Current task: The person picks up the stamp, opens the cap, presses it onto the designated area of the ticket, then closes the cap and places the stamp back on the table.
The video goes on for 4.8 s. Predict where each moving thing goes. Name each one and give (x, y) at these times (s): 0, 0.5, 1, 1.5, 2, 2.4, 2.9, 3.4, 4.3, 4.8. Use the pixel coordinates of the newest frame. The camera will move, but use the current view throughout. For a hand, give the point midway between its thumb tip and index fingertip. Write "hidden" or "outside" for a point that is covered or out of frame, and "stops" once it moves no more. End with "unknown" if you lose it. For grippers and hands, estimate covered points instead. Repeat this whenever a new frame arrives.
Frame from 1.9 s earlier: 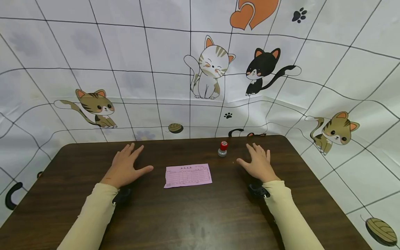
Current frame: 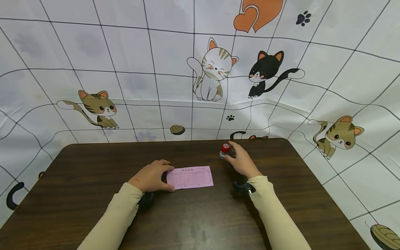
red and gray stamp: (225, 149) (225, 149) (230, 154) (232, 156) stops
round gray stamp cap: (223, 156) (221, 156) (227, 161) stops
right hand: (224, 149) (220, 146) (225, 151) (228, 152) (230, 155) (228, 155) stops

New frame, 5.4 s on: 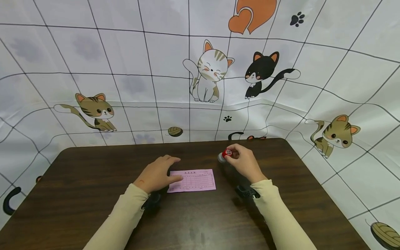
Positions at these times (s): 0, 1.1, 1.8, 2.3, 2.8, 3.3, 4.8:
red and gray stamp: (226, 154) (210, 153) (202, 156) (198, 159) stops
round gray stamp cap: (221, 158) (203, 154) (194, 157) (189, 160) (187, 161) stops
left hand: (179, 168) (180, 161) (184, 160) (186, 160) stops
right hand: (224, 153) (210, 152) (203, 156) (199, 159) (197, 160) (195, 161) (195, 162)

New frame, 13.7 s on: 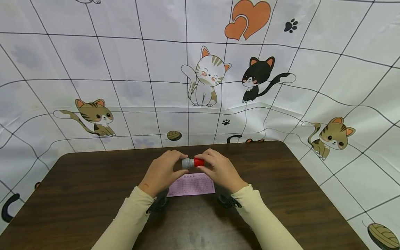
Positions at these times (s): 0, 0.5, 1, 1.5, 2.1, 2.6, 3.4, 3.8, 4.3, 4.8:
red and gray stamp: (196, 162) (197, 160) (199, 158) (202, 157) (206, 158) (209, 159) (211, 159) stops
round gray stamp cap: (184, 163) (183, 162) (180, 160) (177, 159) (170, 159) (165, 162) (158, 165) (156, 166) (153, 166) (152, 167)
left hand: (185, 165) (184, 163) (181, 160) (179, 160) (172, 159) (166, 163) (160, 165) (156, 166) (153, 168) (152, 166)
right hand: (194, 163) (196, 161) (199, 159) (202, 158) (206, 158) (208, 159) (210, 160) stops

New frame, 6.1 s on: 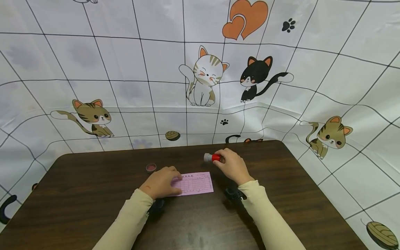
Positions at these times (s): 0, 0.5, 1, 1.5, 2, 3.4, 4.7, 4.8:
red and gray stamp: (212, 158) (213, 157) (214, 156) (216, 155) (217, 154) (221, 153) (206, 170) (206, 171)
left hand: (180, 186) (180, 182) (178, 181) stops
right hand: (212, 159) (212, 158) (214, 157) (216, 156) (217, 155) (220, 150) (202, 168) (201, 169)

